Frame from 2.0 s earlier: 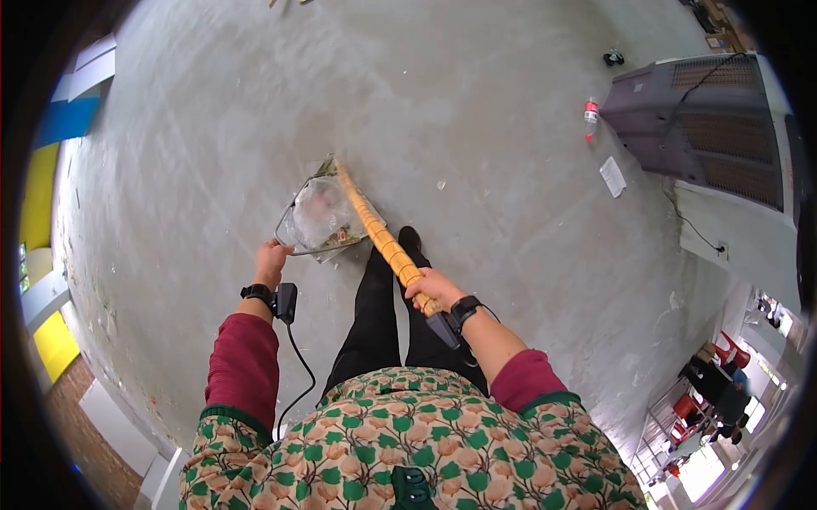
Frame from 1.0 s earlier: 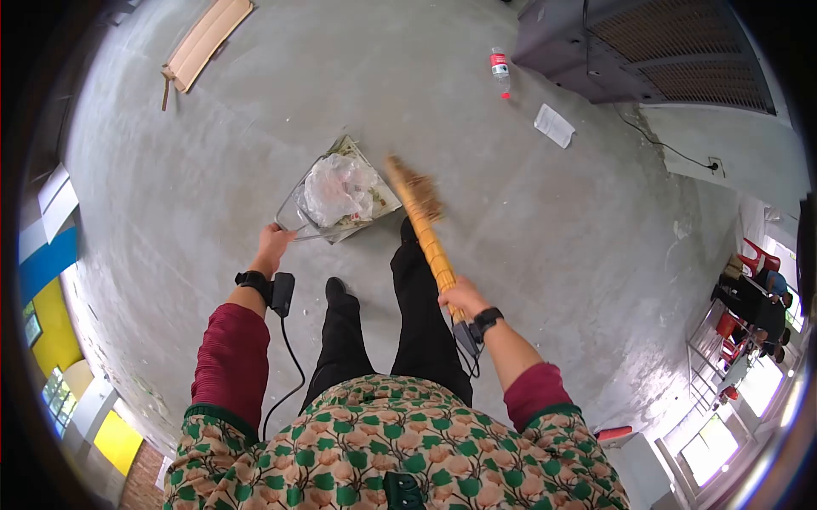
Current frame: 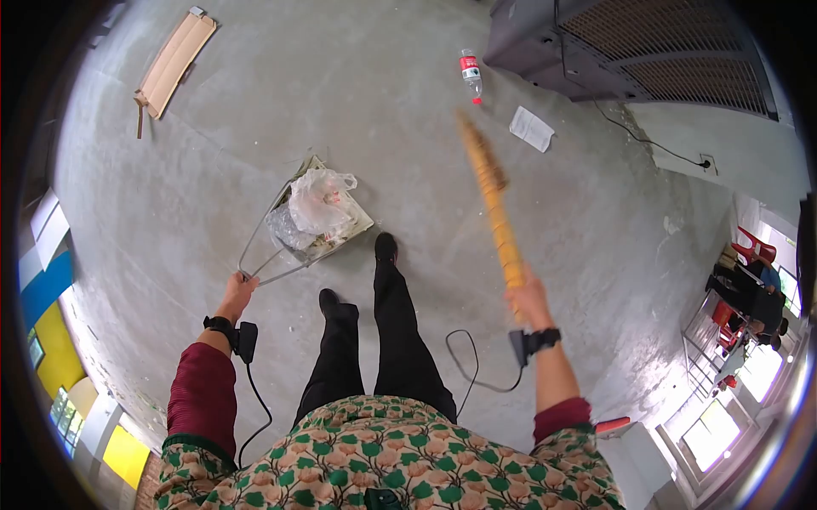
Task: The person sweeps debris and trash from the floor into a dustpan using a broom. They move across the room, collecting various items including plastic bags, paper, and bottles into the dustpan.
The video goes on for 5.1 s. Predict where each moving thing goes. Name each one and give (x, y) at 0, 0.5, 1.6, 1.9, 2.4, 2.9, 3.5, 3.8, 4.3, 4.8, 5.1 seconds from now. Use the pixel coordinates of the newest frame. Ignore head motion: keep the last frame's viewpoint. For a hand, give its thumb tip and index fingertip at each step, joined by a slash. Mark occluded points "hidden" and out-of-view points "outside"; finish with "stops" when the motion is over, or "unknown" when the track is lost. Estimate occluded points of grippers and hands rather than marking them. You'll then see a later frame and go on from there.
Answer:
straw broom with yellow handle: (494, 204) (471, 203) (343, 253) (391, 245) (551, 181) (516, 179) (439, 207) (339, 254) (247, 309) (230, 283) (230, 327)
metal dustpan with wire handle: (320, 214) (315, 206) (284, 230) (294, 231) (320, 207) (309, 202) (300, 211) (280, 232) (229, 293) (227, 328) (233, 347)
plastic bottle with red label: (471, 74) (376, 129) (311, 218) (318, 212) (330, 200) (326, 199) (322, 204) (319, 220) (283, 258) (256, 290) (251, 306)
white printed paper sheet: (531, 129) (531, 129) (531, 129) (531, 129) (531, 129) (503, 124) (351, 173) hidden hidden hidden hidden
thin plastic bag with red print: (320, 200) (317, 196) (270, 233) (276, 234) (300, 210) (293, 207) (282, 217) (263, 231) (225, 318) (225, 338) (241, 367)
crumpled clear plastic wrap: (288, 228) (284, 225) (261, 238) (253, 243) (279, 223) (274, 222) (262, 225) (245, 241) (231, 331) (233, 357) (245, 378)
left hand: (258, 278)/(253, 284) (259, 280)/(254, 284) (263, 272)/(260, 273) (265, 264)/(266, 264) (254, 260)/(249, 270) (251, 262)/(249, 271) (255, 263)/(253, 268) (265, 264)/(266, 267) (245, 335)/(251, 338) (239, 349)/(249, 350) (245, 367)/(254, 366)
right hand: (507, 289)/(515, 264) (504, 277)/(506, 253) (384, 315)/(392, 285) (435, 334)/(443, 293) (538, 228)/(543, 220) (544, 265)/(546, 240) (479, 282)/(480, 258) (397, 307)/(392, 289) (303, 325)/(293, 304) (266, 279)/(257, 268) (238, 288)/(233, 280)

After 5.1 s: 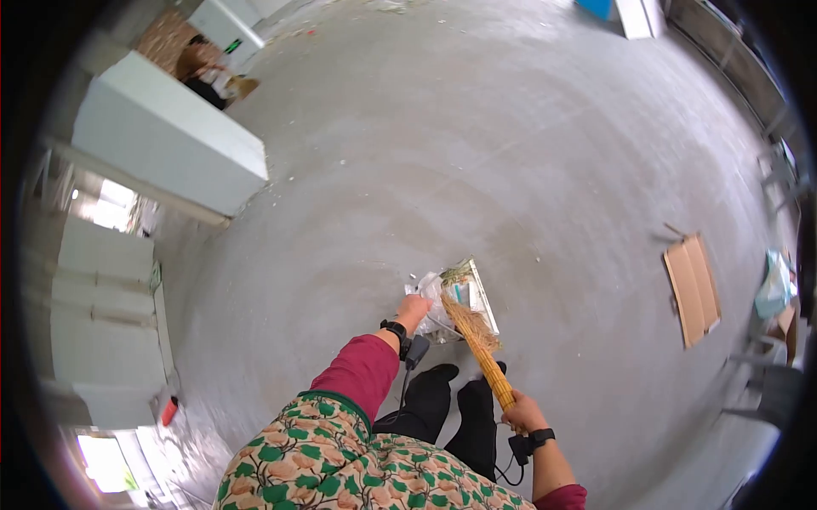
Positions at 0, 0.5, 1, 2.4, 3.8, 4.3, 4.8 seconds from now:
straw broom with yellow handle: (477, 347) (501, 274) (488, 251) (591, 141) (638, 141) (591, 106) (637, 92)
metal dustpan with wire handle: (454, 303) (437, 270) (436, 247) (485, 153) (537, 132) (519, 122) (507, 95)
plastic bottle with red label: (471, 300) (449, 271) (450, 244) (495, 148) (548, 127) (538, 120) (522, 91)
thin plastic bag with red print: (430, 293) (420, 276) (422, 249) (471, 147) (531, 115) (517, 98) (500, 75)
crumpled clear plastic wrap: (417, 288) (430, 301) (437, 271) (472, 171) (515, 142) (502, 132) (497, 106)
teal plastic stick: (457, 293) (437, 258) (437, 236) hidden hidden hidden hidden
left hand: (429, 306)/(424, 309) (406, 284)/(405, 293) (423, 259)/(423, 264) (450, 172)/(450, 176) (480, 127)/(478, 133) (491, 124)/(485, 133) (486, 98)/(486, 111)
right hand: (503, 417)/(511, 399) (549, 351)/(551, 324) (523, 300)/(526, 291) (597, 171)/(599, 173) (660, 186)/(655, 183) (636, 149)/(631, 150) (660, 118)/(660, 121)

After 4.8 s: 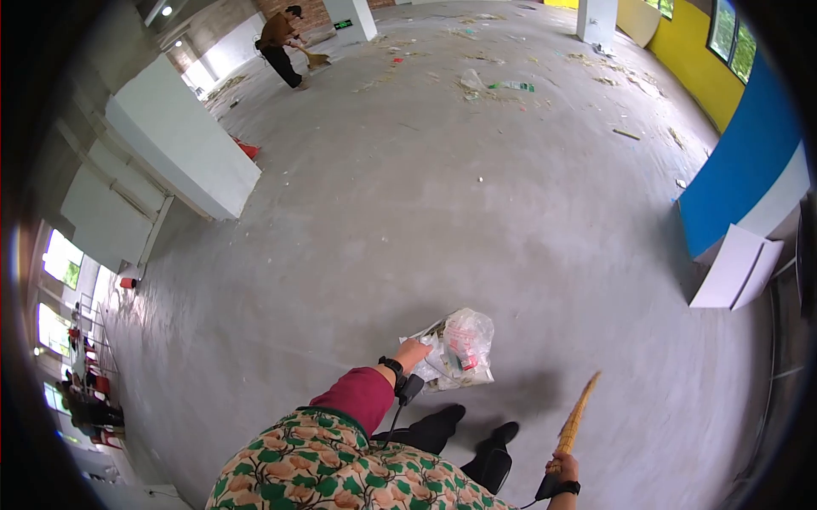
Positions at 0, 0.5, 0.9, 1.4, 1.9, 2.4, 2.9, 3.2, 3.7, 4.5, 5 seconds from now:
straw broom with yellow handle: (573, 421) (613, 359) (627, 303) (661, 249) (666, 238) (675, 216) (674, 193) (676, 188) (682, 188) (684, 162) (660, 130)
metal dustpan with wire handle: (451, 354) (487, 337) (521, 324) (564, 284) (571, 256) (593, 238) (592, 225) (599, 205) (614, 190) (615, 149) (629, 135)
plastic bottle with red label: (466, 360) (503, 334) (532, 319) (574, 277) (580, 252) (599, 232) (599, 220) (603, 201) (614, 184) (619, 148) (632, 134)
thin plastic bag with red print: (468, 333) (495, 308) (521, 296) (562, 258) (566, 233) (584, 216) (585, 207) (590, 188) (601, 172) (609, 137) (622, 124)
crumpled clear plastic wrap: (433, 358) (464, 350) (498, 340) (548, 298) (558, 271) (584, 251) (587, 239) (594, 216) (608, 195) (608, 151) (626, 137)
teal plastic stick: hidden hidden (525, 327) (570, 287) (577, 260) (598, 239) hidden hidden hidden hidden hidden
left hand: (430, 348)/(423, 354) (448, 331)/(442, 342) (474, 327)/(475, 328) (530, 289)/(530, 292) (543, 266)/(540, 274) (566, 248)/(566, 253) (574, 248)/(572, 240) (586, 219)/(583, 219) (593, 191)/(595, 194) (607, 152)/(606, 156) (620, 131)/(619, 135)
right hand: (555, 456)/(556, 456) (613, 401)/(612, 400) (638, 350)/(636, 347) (670, 293)/(668, 295) (679, 272)/(678, 274) (688, 247)/(687, 247) (687, 219)/(687, 221) (688, 209)/(686, 212) (690, 204)/(689, 207) (689, 170)/(689, 173) (677, 146)/(675, 148)

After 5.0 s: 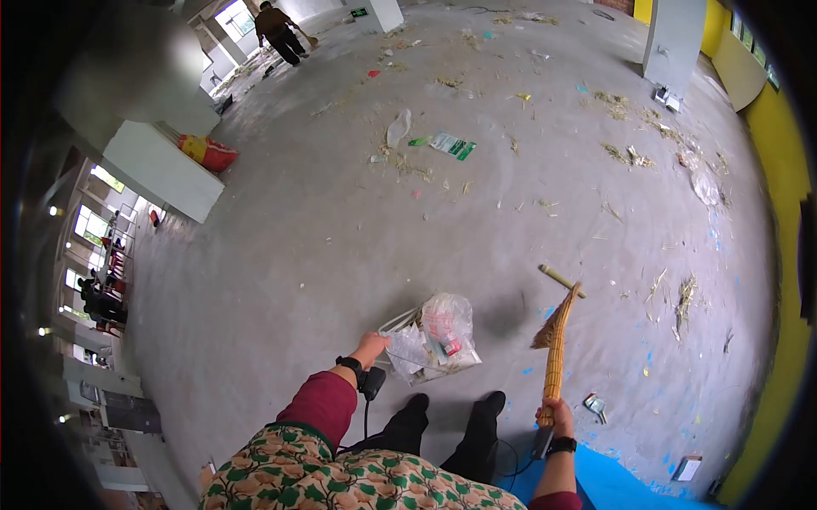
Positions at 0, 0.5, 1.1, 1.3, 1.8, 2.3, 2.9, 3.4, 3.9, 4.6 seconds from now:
straw broom with yellow handle: (555, 349) (593, 402) (646, 417) (641, 394) (660, 354) (617, 346) (643, 321) (699, 403) (723, 373) (734, 358)
metal dustpan with wire handle: (434, 344) (463, 335) (534, 317) (559, 318) (575, 319) (565, 309) (605, 302) (671, 312) (690, 306) (702, 295)
plastic bottle with red label: (449, 343) (484, 333) (549, 315) (572, 317) (587, 319) (574, 307) (615, 310) (678, 315) (696, 307) (707, 298)
thin plastic bag with red print: (447, 317) (471, 309) (534, 295) (556, 298) (570, 302) (554, 292) (592, 290) (655, 299) (674, 309) (690, 277)
crumpled clear plastic wrap: (407, 351) (439, 337) (510, 308) (538, 308) (555, 308) (544, 306) (593, 288) (664, 296) (684, 293) (697, 284)
green cigarette pack: (594, 403) (608, 409) (600, 276) stops
short bamboo piece: (603, 417) (603, 417) (603, 417) (621, 391) (609, 292) (609, 292) hidden hidden hidden hidden
left hand: (389, 342)/(385, 345) (411, 330)/(404, 335) (483, 299)/(476, 304) (513, 301)/(506, 305) (532, 300)/(527, 303) (527, 302)/(522, 306) (579, 282)/(575, 284) (653, 278)/(650, 279) (680, 271)/(678, 271) (691, 268)/(689, 268)
right hand: (548, 403)/(548, 399) (582, 405)/(584, 414) (619, 426)/(618, 430) (620, 412)/(617, 416) (641, 388)/(643, 388) (618, 421)/(626, 407) (636, 366)/(635, 360) (684, 405)/(681, 409) (712, 391)/(709, 393) (728, 379)/(726, 382)

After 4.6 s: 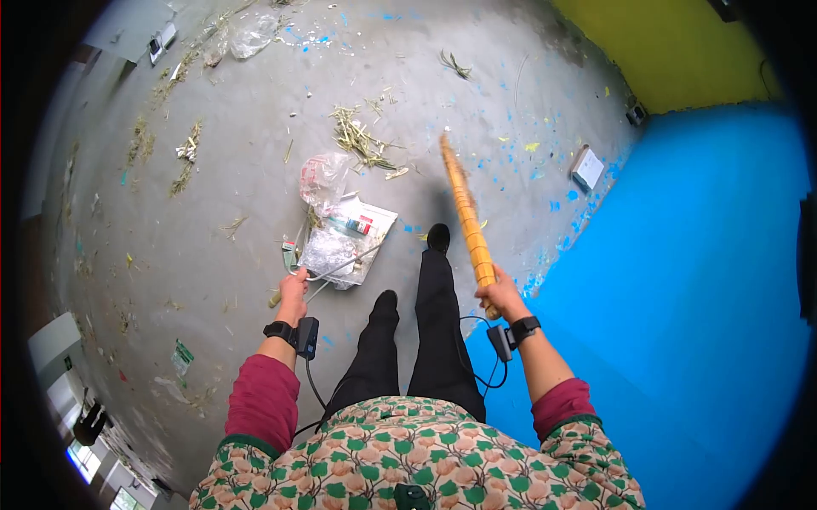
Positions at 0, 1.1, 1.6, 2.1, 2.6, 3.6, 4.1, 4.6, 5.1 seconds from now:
straw broom with yellow handle: (468, 224) (451, 147) (605, 155) (571, 132) (600, 136) (529, 91) (532, 72) (613, 59) (591, 38)
metal dustpan with wire handle: (347, 241) (396, 145) (440, 112) (457, 112) (463, 109) (449, 109) (469, 68) (502, 54) (537, 28)
plastic bottle with red label: (356, 224) (409, 126) (450, 99) (464, 101) (470, 100) (454, 96) (479, 59) (507, 48) (539, 19)
thin plastic bag with red print: (327, 178) (286, 141) stops
crumpled clear plastic wrap: (329, 252) (388, 152) (424, 113) (443, 112) (448, 109) (440, 116) (460, 70) (496, 58) (537, 34)
small white cardboard box: (587, 168) (587, 168) (600, 151) (621, 119) (598, 94) (390, 67) stops
green leafy sprig: (454, 65) (454, 65) (454, 65) (454, 65) (454, 65) (429, 97) (402, 88) (429, 71) (462, 49)
thin dark wire: (518, 83) (518, 83) (518, 83) (518, 83) (518, 83) (518, 83) (452, 45) (483, 24) (483, 24)
teal plastic stick: (342, 229) (400, 130) (442, 99) (456, 98) (462, 98) (443, 96) (468, 57) (498, 45) (533, 21)
left hand: (305, 269)/(304, 276) (367, 157)/(363, 163) (397, 131)/(395, 135) (415, 132)/(415, 135) (425, 134)/(427, 139) (413, 124)/(412, 128) (448, 89)/(446, 92) (481, 61)/(478, 65) (505, 25)/(509, 28)
right hand: (477, 294)/(484, 269) (479, 200)/(474, 189) (595, 185)/(597, 186) (605, 182)/(596, 174) (605, 166)/(603, 164) (589, 140)/(577, 127) (568, 104)/(564, 102) (629, 85)/(625, 84) (615, 71)/(610, 68)

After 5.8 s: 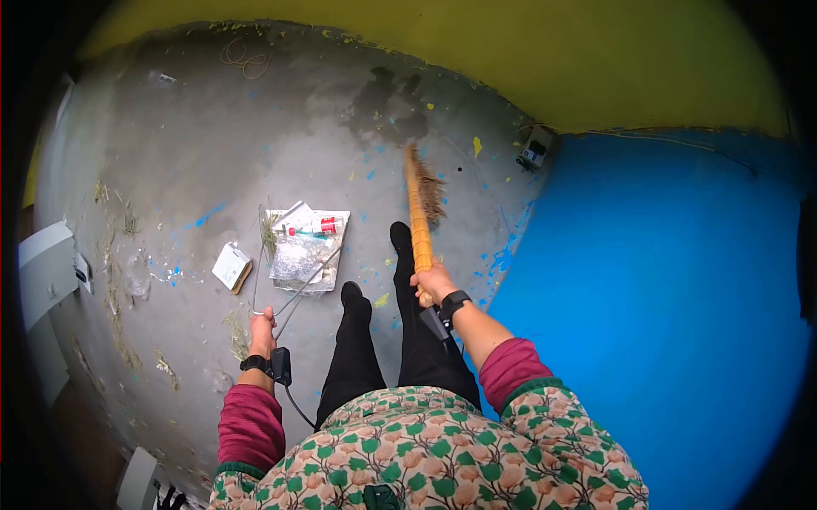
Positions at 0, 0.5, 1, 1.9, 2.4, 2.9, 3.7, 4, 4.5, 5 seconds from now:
straw broom with yellow handle: (420, 219) (466, 129) (335, 231) (229, 230) (269, 287) (260, 308) (260, 356) (211, 348) (233, 348) (267, 368)
metal dustpan with wire handle: (308, 249) (304, 241) (275, 260) (274, 335) (307, 336) (300, 355) (298, 376) (287, 375) stops
plastic bottle with red label: (319, 227) (314, 221) (282, 250) (259, 320) (292, 349) (271, 361) (283, 389) (280, 391) (273, 388) (303, 383)
crumpled clear plastic wrap: (300, 260) (295, 255) (268, 276) (283, 350) (320, 345) (312, 363) (309, 379) (299, 378) hidden hidden
small white cardboard box: (231, 266) (231, 266) (231, 266) (231, 266) (231, 266) (231, 266) (280, 309) (279, 304) (338, 300) (332, 285)
green leafy sprig: (268, 231) (265, 235) (252, 243) (240, 299) (240, 299) hidden hidden hidden hidden hidden
teal plastic stick: (309, 235) (306, 228) (271, 251) (267, 333) (300, 329) (295, 352) (293, 373) (283, 374) hidden hidden
left hand: (270, 308)/(269, 313) (277, 314)/(278, 320) (274, 310)/(274, 314) (307, 374)/(311, 376) (347, 372)/(355, 374) (341, 377)/(346, 375) (326, 382)/(330, 380) (314, 381)/(319, 377) stops
right hand: (419, 280)/(427, 263) (469, 175)/(472, 167) (403, 266)/(394, 241) (271, 229)/(262, 214) (282, 242)/(273, 242) (277, 278)/(268, 276) (247, 325)/(246, 323) (214, 320)/(210, 319) (201, 317)/(206, 321) (238, 339)/(242, 343)

